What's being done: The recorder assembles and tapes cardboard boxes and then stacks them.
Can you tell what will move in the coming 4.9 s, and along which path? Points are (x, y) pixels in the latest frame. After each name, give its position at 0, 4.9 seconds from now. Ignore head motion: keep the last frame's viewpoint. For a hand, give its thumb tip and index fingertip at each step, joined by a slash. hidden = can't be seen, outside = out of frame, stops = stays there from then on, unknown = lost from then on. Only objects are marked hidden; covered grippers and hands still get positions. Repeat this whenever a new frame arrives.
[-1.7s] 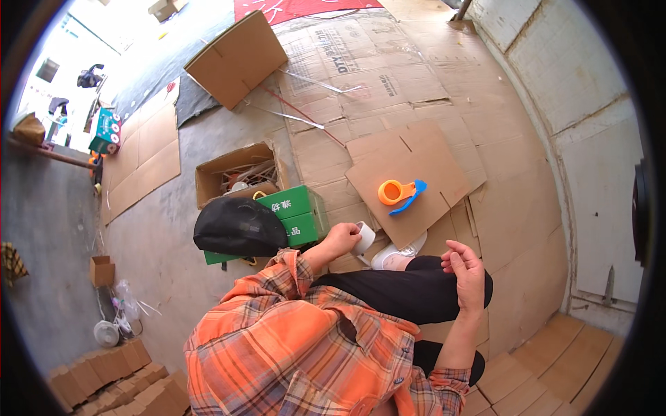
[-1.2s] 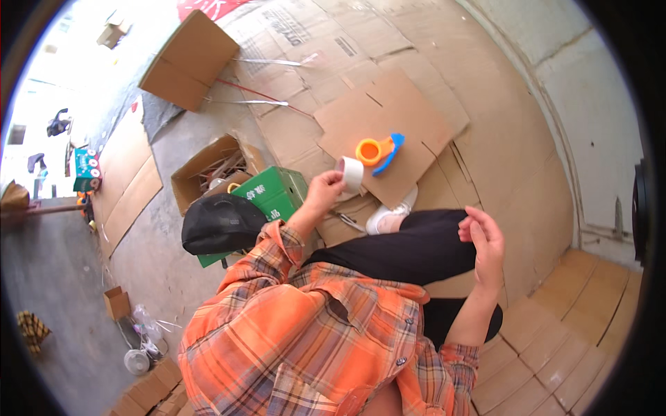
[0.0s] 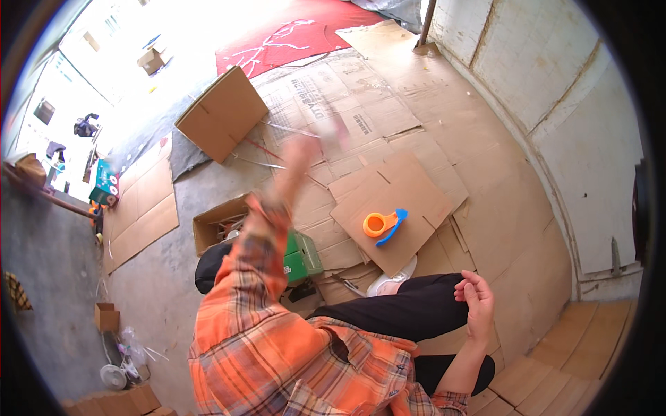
black waist bag: (212, 268) (246, 266)
left hand: (308, 153)/(308, 151) (236, 276)/(236, 263)

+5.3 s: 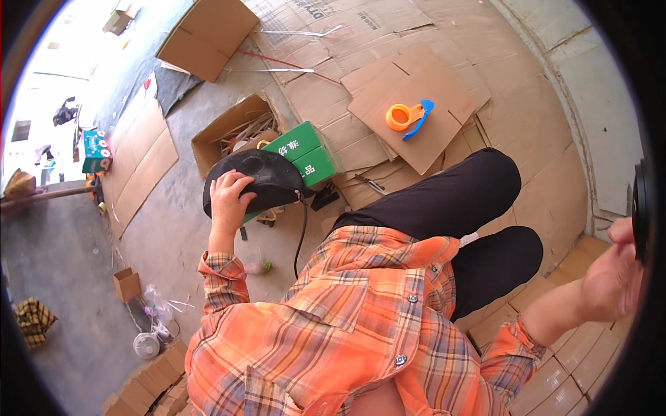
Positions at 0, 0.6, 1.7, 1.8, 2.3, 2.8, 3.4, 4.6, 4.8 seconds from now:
black waist bag: (258, 181) (237, 175) (251, 214) (287, 193) (484, 110) (535, 113) hidden hidden hidden
left hand: (254, 196)/(251, 180) (208, 183)/(208, 175) (213, 204)/(210, 200) (245, 180)/(243, 176) (475, 97)/(470, 94) (526, 104)/(517, 101) unknown

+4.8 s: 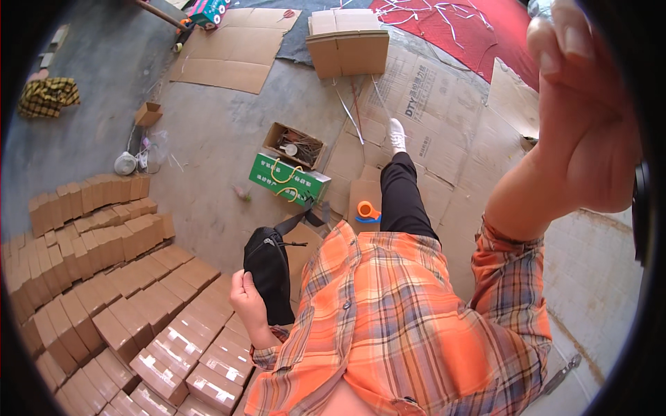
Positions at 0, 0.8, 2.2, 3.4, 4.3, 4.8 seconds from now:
black waist bag: (267, 270) (223, 76) outside outside outside outside
left hand: (246, 271)/(249, 272) (190, 78)/(194, 84) outside outside outside outside

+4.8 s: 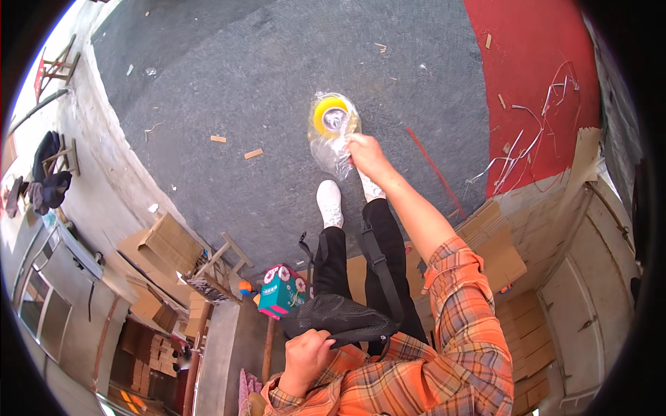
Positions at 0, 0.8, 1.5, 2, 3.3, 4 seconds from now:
black waist bag: (338, 319) (330, 303) (334, 307) (333, 331) (442, 406) (460, 392)
yellow tape roll in clear plastic wrap: (333, 116) (328, 117) (339, 122) (411, 206) (328, 367) (365, 368)
left hand: (334, 340)/(328, 337) (333, 322)/(328, 318) (333, 325)/(328, 321) (324, 345)/(322, 343) (453, 407)/(452, 405) (463, 392)/(465, 390)
right hand: (348, 146)/(342, 151) (338, 128)/(353, 109) (370, 140)/(364, 142) (408, 217)/(396, 211) (329, 374)/(328, 369) (360, 376)/(362, 371)

